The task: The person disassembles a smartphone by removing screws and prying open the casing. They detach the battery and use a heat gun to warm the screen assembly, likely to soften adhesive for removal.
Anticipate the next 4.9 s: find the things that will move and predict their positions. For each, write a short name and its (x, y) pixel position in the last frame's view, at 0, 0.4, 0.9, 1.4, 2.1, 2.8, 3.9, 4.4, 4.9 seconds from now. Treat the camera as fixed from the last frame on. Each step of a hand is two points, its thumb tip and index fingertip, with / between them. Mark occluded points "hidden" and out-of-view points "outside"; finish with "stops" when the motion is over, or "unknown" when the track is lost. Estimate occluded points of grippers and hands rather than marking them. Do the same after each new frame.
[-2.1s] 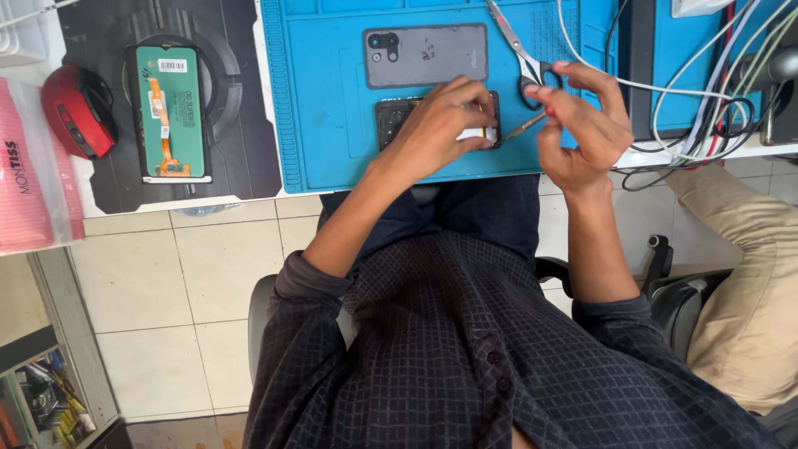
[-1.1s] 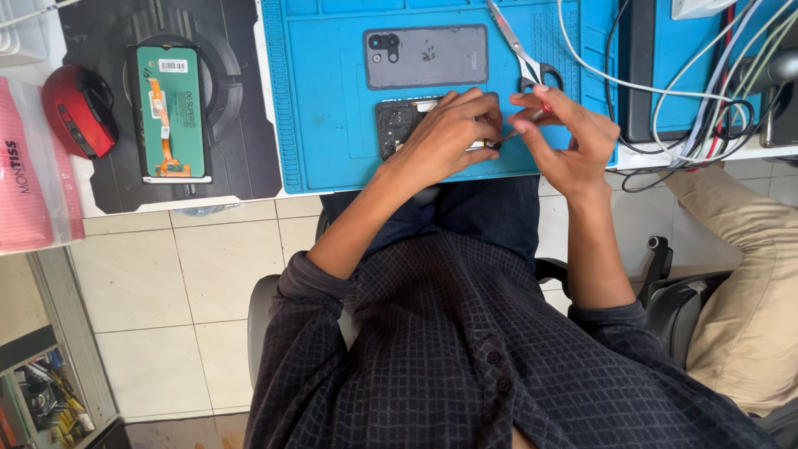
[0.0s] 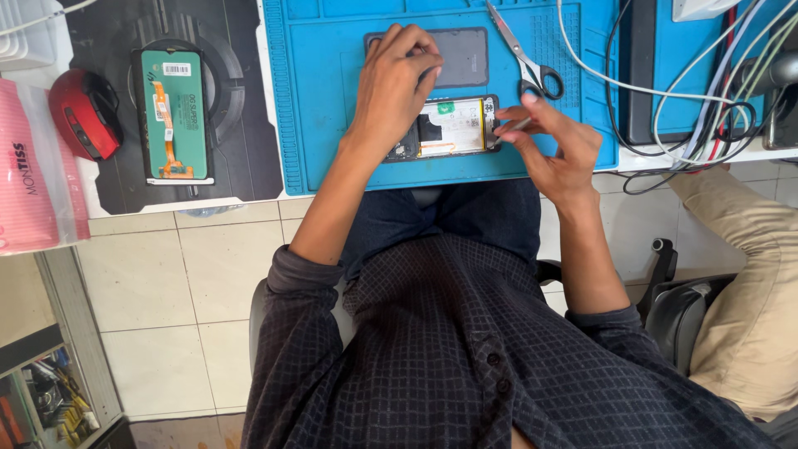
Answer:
red-capped silver screwdriver: (515, 127) (508, 136) (512, 131) (515, 130) (512, 132) (514, 126) (521, 125) (547, 120) (587, 104)
left hand: (435, 73)/(439, 67) (434, 64)/(440, 55) (420, 53)/(433, 35) (431, 60)/(430, 53) (435, 51)/(431, 43) (486, 161)/(486, 140) (493, 156)/(490, 149) (477, 149)/(484, 132) (445, 83)/(440, 78)
right hand: (504, 130)/(525, 88) (497, 141)/(508, 120) (525, 117)/(516, 94) (503, 129)/(516, 101) (537, 120)/(520, 102) (514, 112)/(525, 91) (537, 106)/(545, 85) (574, 99)/(586, 77) (618, 71)/(632, 41)

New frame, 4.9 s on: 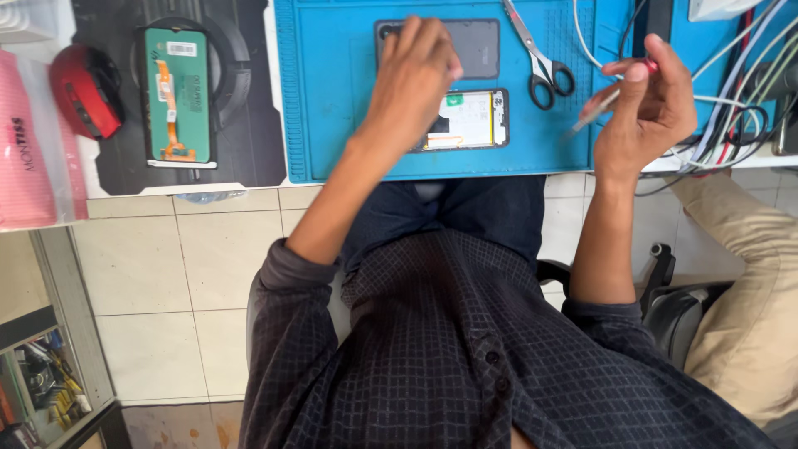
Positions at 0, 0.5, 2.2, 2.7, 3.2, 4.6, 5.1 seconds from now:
opened smartphone body: (449, 121) (449, 121) (449, 121) (449, 121) (449, 120) (449, 92) (457, 108)
red-capped silver screwdriver: (607, 101) (593, 79) (595, 112) stops
left hand: (456, 76)/(452, 70) (446, 47)/(438, 46) (415, 121)/(400, 82) (415, 130)/(395, 77) (414, 168)/(398, 63) (441, 104)/(442, 61) (448, 123)/(475, 90)
right hand: (635, 69)/(651, 39) (577, 77)/(575, 35) unknown

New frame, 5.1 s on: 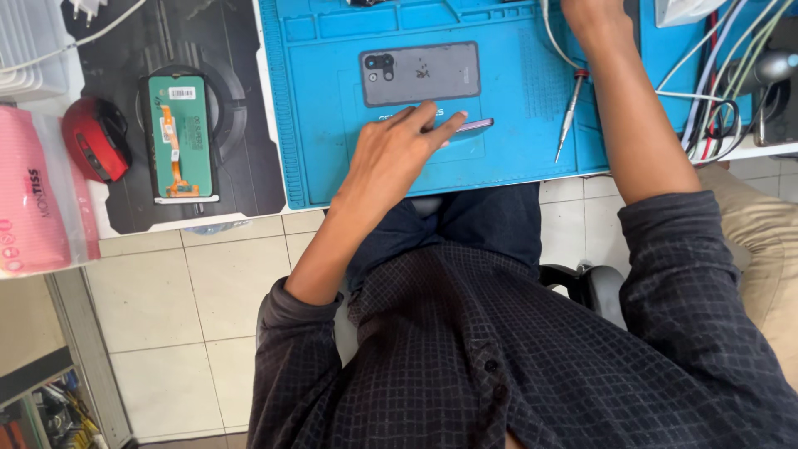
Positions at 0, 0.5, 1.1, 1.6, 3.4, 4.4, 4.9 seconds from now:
opened smartphone body: (444, 130) (448, 108) (452, 127) (451, 128) (426, 133) (416, 145) (421, 137)
left hand: (437, 143)/(459, 112) (433, 121)/(420, 107) (439, 137)/(423, 136) (438, 139)/(422, 139) (405, 106)/(461, 103) (425, 146)/(434, 118) (424, 142)/(427, 125)

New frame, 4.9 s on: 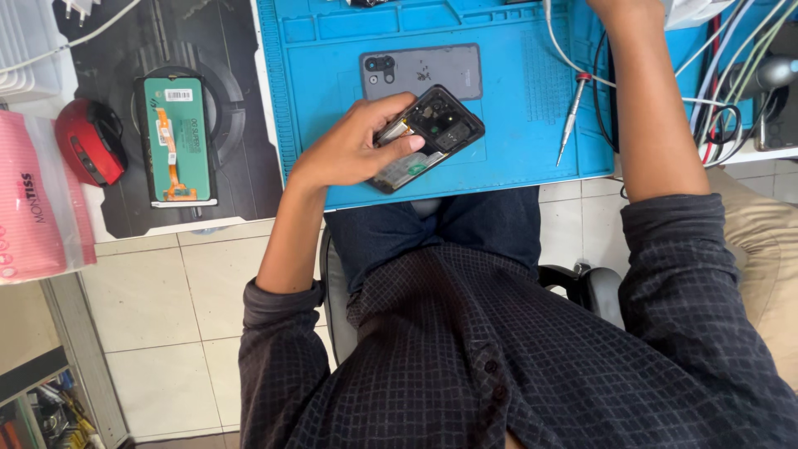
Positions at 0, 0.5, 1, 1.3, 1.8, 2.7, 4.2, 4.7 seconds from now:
opened smartphone body: (424, 138) (433, 137) (411, 141) (408, 147) (410, 150) (400, 148) (432, 146) (444, 145)
left hand: (426, 143)/(429, 127) (416, 147)/(452, 115) (419, 159)/(456, 131) (430, 181)/(450, 130) (439, 181)/(441, 127) (432, 184)/(429, 127) (414, 130)/(442, 114) (426, 153)/(436, 111)

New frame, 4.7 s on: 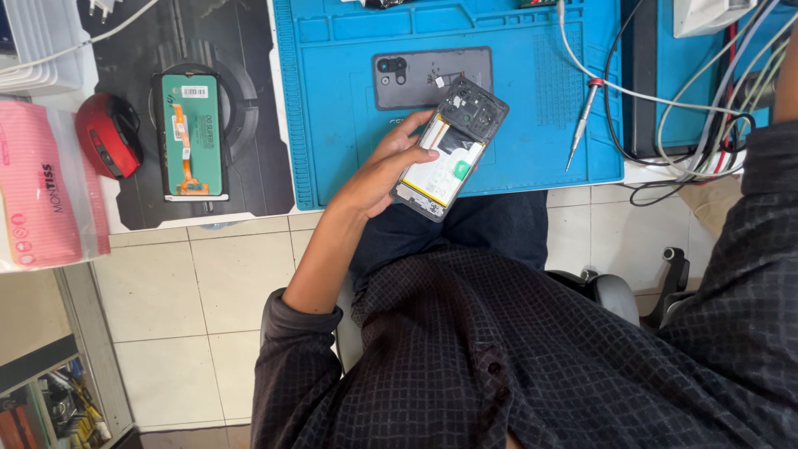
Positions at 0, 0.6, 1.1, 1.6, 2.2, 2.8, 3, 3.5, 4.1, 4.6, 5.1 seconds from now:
opened smartphone body: (450, 148) (442, 126) (451, 124) (441, 125) (453, 143) (464, 150) (462, 151) (461, 152) (459, 146) (458, 148) (456, 155)
thin grey pry pick: hidden (532, 53) (506, 92) (477, 78) (481, 118) (484, 160) (479, 162) (477, 162) (468, 163) stops
left hand: (433, 156)/(443, 114) (429, 144)/(445, 109) (430, 164)/(442, 117) (445, 142)/(427, 79) (456, 152)/(432, 137) (470, 152)/(460, 137) (468, 153)/(461, 138) (469, 154)/(462, 139) (465, 148)/(461, 135) (465, 151)/(461, 138) (467, 155)/(464, 143)

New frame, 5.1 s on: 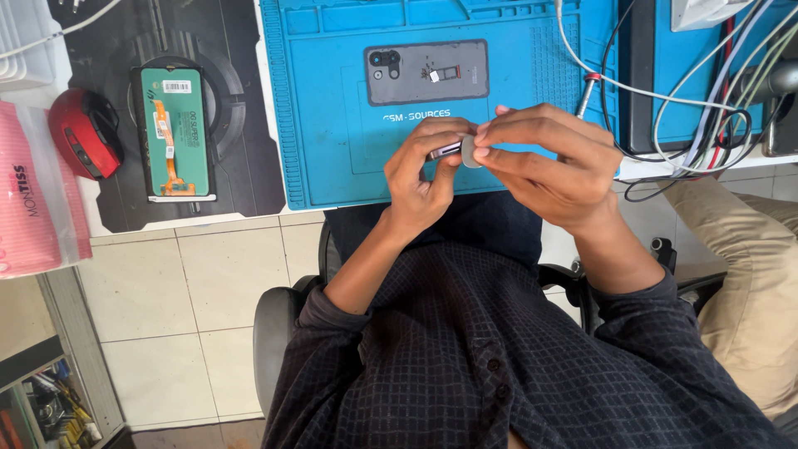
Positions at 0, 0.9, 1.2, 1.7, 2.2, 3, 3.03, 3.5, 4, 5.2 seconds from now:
opened smartphone body: (454, 147) (458, 149) (458, 149) (457, 152) (452, 146) (461, 133) (463, 132) (514, 124) (463, 125) (474, 131)
thin grey pry pick: (470, 151) (471, 165) (471, 165) (471, 166) (456, 164) (468, 152) (470, 151) (522, 142) (545, 129) (503, 136)
left hand: (465, 147)/(461, 134) (465, 149)/(462, 136) (465, 149)/(462, 137) (466, 154)/(464, 141) (461, 144)/(462, 137) (474, 137)/(475, 119) (474, 136)/(476, 119) (513, 136)/(527, 111) (509, 133)/(527, 106) (479, 141)/(470, 132)
right hand: (470, 156)/(477, 148) (468, 166)/(479, 159) (468, 170)/(479, 160) (471, 170)/(479, 158) (462, 162)/(466, 155) (481, 157)/(483, 147) (482, 155)/(484, 146) (543, 145)/(537, 142) (559, 130)/(562, 135) (509, 133)/(514, 133)

